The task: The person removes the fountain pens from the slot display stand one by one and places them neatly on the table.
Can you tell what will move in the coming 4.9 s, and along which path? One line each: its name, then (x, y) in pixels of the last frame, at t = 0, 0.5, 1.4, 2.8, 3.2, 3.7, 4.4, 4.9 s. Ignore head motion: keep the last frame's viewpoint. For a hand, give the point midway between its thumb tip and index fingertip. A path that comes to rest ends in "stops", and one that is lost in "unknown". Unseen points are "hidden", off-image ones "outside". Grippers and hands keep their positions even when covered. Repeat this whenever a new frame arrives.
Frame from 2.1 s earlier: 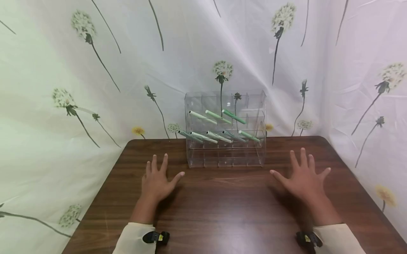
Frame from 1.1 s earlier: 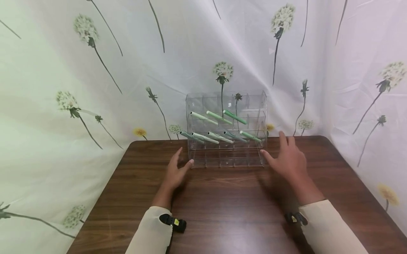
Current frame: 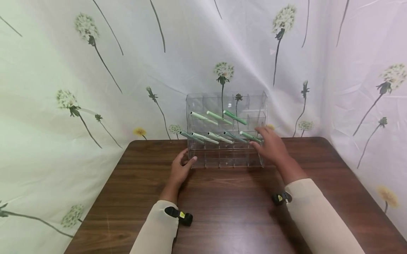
light green fountain pen: (251, 137) (251, 137) (250, 136) (250, 136) (250, 134) (251, 129) (254, 121) (251, 130)
right hand: (245, 136) (242, 136) (239, 137) (238, 138) (238, 136) (240, 129) (242, 121) (242, 122)

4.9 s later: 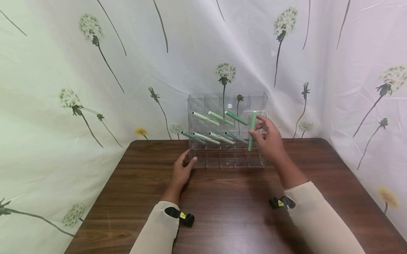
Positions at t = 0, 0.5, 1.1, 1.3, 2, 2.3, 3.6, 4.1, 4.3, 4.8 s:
light green fountain pen: (252, 131) (243, 146) (234, 155) (230, 159) (217, 172) (210, 182) (200, 191) stops
right hand: (243, 122) (236, 131) (227, 143) (223, 147) (207, 161) (200, 170) (191, 179) (190, 181) stops

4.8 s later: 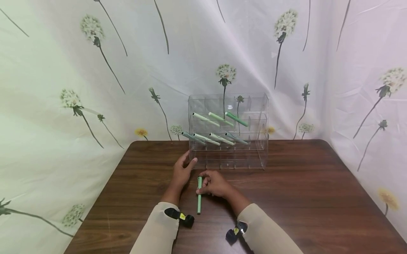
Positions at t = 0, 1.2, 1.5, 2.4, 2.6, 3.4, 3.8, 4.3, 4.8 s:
right hand: (190, 183) (193, 178) (197, 176) (210, 167) (213, 163) (224, 148) (228, 138) (226, 135) (225, 136)

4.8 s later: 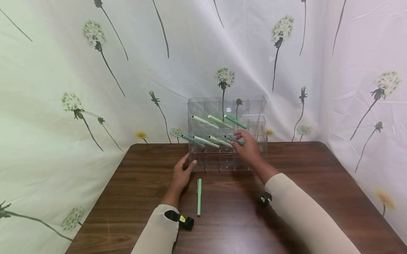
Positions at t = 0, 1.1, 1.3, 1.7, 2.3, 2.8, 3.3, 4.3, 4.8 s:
grey-blue fountain pen: (235, 140) (237, 138) (237, 137) (237, 133) (236, 130) (233, 137) (228, 150) (223, 165) (223, 171)
right hand: (224, 138) (224, 136) (224, 135) (224, 131) (223, 129) (221, 137) (217, 150) (214, 162) (211, 156)

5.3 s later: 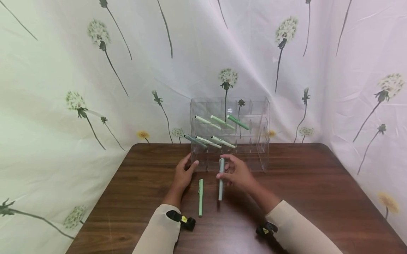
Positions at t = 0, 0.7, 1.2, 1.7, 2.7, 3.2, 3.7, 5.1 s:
grey-blue fountain pen: (221, 179) (215, 189) (213, 193) (210, 196) stops
right hand: (210, 166) (204, 177) (202, 180) (199, 183) (198, 185) (198, 184) (199, 182) (205, 175)

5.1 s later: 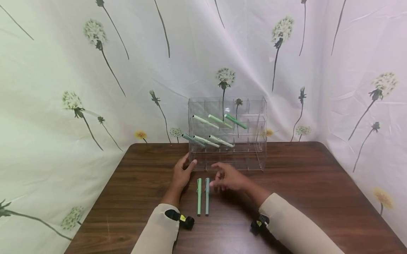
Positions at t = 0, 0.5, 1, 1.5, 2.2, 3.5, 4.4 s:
right hand: (203, 174) (206, 166) (210, 154) (212, 146) (213, 137) (210, 138) (209, 139)

